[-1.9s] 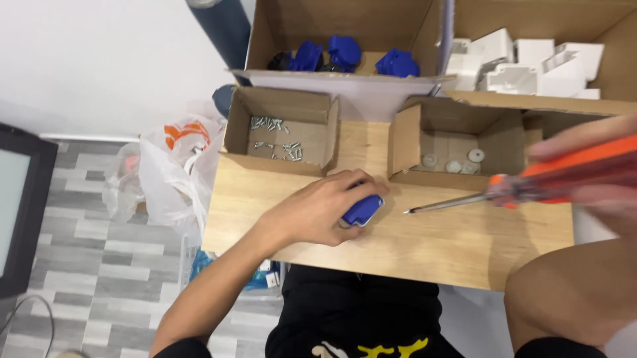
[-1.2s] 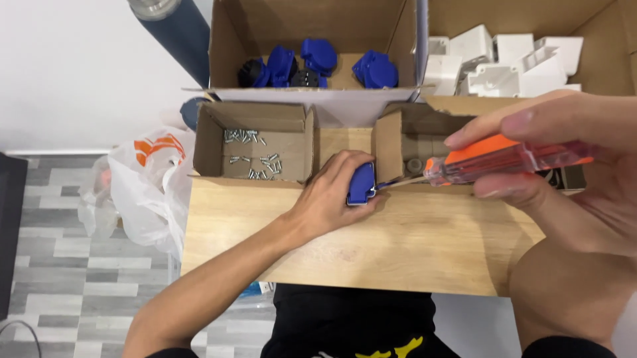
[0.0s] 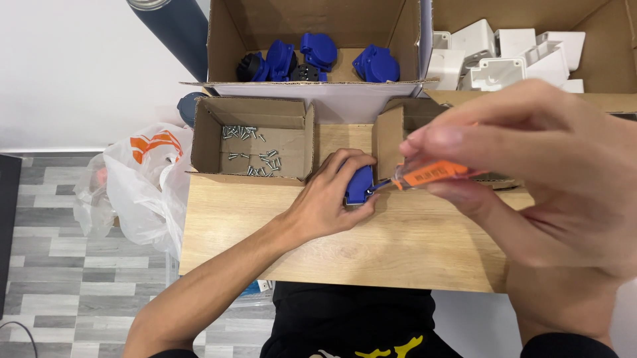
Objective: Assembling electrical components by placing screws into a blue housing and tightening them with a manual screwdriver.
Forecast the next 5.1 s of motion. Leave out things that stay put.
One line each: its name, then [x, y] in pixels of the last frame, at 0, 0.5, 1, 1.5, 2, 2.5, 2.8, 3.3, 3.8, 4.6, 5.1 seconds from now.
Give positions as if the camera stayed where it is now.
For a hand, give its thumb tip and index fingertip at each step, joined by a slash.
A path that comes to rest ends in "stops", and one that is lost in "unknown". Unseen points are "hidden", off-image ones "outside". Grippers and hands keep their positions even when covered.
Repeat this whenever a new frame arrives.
orange-handled screwdriver: [413, 176] [407, 176] [395, 166] [396, 172] [406, 169] [407, 176] [400, 172] [395, 172] [400, 167] [400, 178] [397, 175]
right hand: [441, 175]/[436, 136] [444, 177]/[425, 116] [393, 162]/[399, 118] [390, 185]/[400, 125] [387, 184]/[419, 124] [400, 183]/[426, 126] [411, 175]/[411, 117] [399, 174]/[408, 109] [381, 178]/[408, 121] [419, 178]/[414, 115] [417, 167]/[408, 107]

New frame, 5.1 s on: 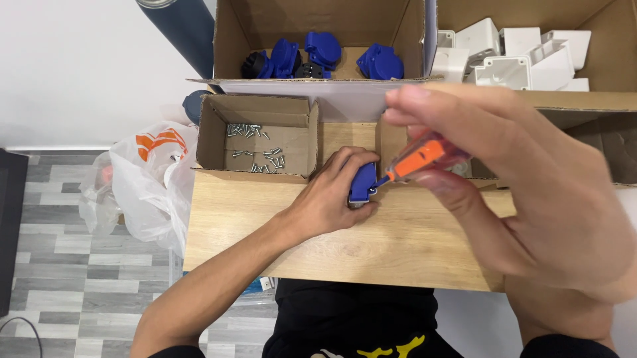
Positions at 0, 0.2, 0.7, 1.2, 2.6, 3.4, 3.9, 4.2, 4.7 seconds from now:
right hand: [423, 161]/[415, 101] [429, 162]/[420, 107] [397, 163]/[411, 103] [389, 182]/[417, 116] [431, 157]/[418, 121] [412, 164]/[419, 118] [428, 158]/[414, 124] [394, 163]/[408, 127] [405, 169]/[414, 122]

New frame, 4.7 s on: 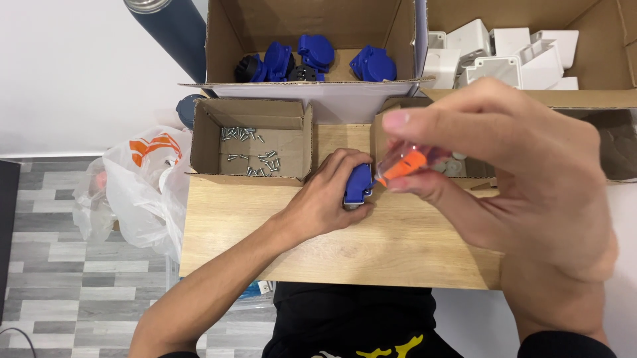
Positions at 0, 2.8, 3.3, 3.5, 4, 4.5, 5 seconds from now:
orange-handled screwdriver: [392, 169] hidden [437, 329] [423, 292] [426, 273] [442, 258] [433, 264]
blue socket with white base: [358, 185] [342, 244] [268, 310] [235, 312] [141, 306] [235, 298] hidden
left hand: [371, 209]/[369, 162] [364, 269]/[348, 237] [297, 347]/[257, 285] [232, 345]/[225, 265] [136, 312]/[125, 288] [221, 288]/[231, 292] [235, 274]/[236, 277]
right hand: [397, 169]/[404, 123] outside [437, 299]/[412, 242] [421, 251]/[404, 214] [419, 235]/[402, 207] [434, 218]/[419, 194] [431, 225]/[419, 200]

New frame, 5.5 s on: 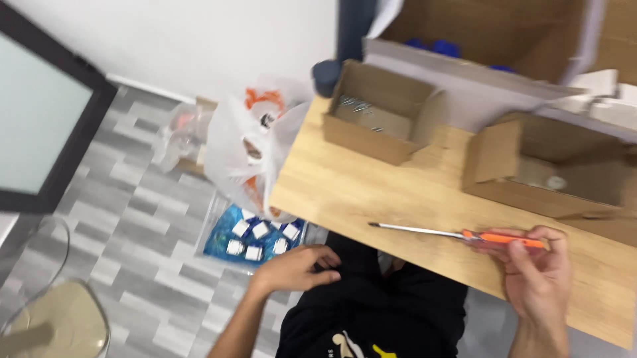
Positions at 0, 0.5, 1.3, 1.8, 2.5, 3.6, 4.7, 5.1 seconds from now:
orange-handled screwdriver: [470, 237] [446, 228] [449, 228] [455, 230] [462, 221] stops
blue socket with black core: hidden hidden hidden hidden [513, 28] [439, 230] [444, 234] [448, 233]
black rubber gasket: hidden hidden hidden hidden hidden hidden outside [626, 233]
left hand: [337, 275]/[337, 264] [489, 44]/[468, 15] [413, 68]/[404, 70] [409, 58]/[397, 63] [481, 56]/[490, 6] [439, 246]/[452, 212] [444, 250]/[456, 218] [452, 253]/[456, 215]
right hand: [516, 246]/[528, 238] [475, 253]/[484, 242] [477, 250]/[484, 247] [481, 253]/[487, 250] [486, 245]/[491, 239] outside outside outside

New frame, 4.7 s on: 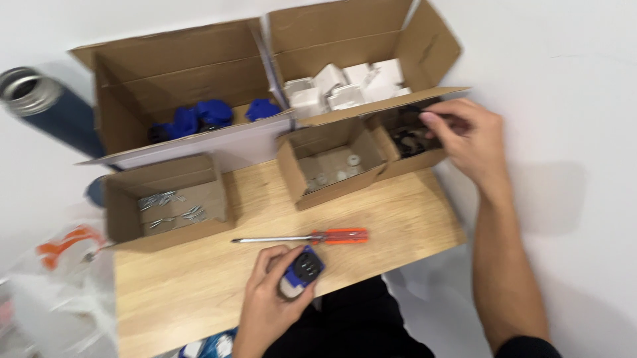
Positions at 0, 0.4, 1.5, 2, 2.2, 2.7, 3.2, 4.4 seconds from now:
black rubber gasket: [418, 111] [401, 185] [315, 262] [316, 259] [317, 259] [316, 262] [315, 262] [311, 265]
left hand: [314, 280]/[303, 248] [320, 279]/[301, 246] [326, 288]/[302, 247] [330, 283]/[301, 248] [330, 285]/[302, 247] [330, 288]/[303, 249] [331, 285]/[304, 247] [299, 278]/[302, 278]
right hand: [426, 116]/[426, 113] [416, 184]/[418, 190] [330, 265]/[327, 260] [334, 263]/[328, 260] [336, 261]/[328, 259] [341, 259]/[327, 263] [337, 266]/[325, 270] [333, 265]/[324, 268]

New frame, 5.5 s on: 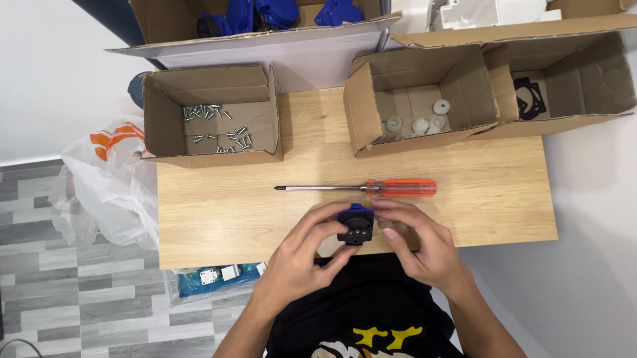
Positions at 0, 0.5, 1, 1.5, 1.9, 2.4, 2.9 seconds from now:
blue socket with black core: [356, 224] [371, 237] [373, 241] [374, 238] [352, 240] [317, 222] [319, 216]
black rubber gasket: [356, 228] [371, 241] [374, 246] [373, 241] [351, 244] [316, 225] [321, 218]
left hand: [356, 248]/[349, 229] [373, 254]/[371, 231] [363, 243]/[366, 237] [381, 272]/[382, 220] [350, 257]/[360, 221] [316, 246]/[317, 193] [302, 229]/[307, 181]
right hand: [386, 232]/[380, 215] [385, 234]/[382, 222] [388, 236]/[383, 226] [391, 230]/[388, 222] [376, 234]/[370, 226] outside [440, 6]/outside

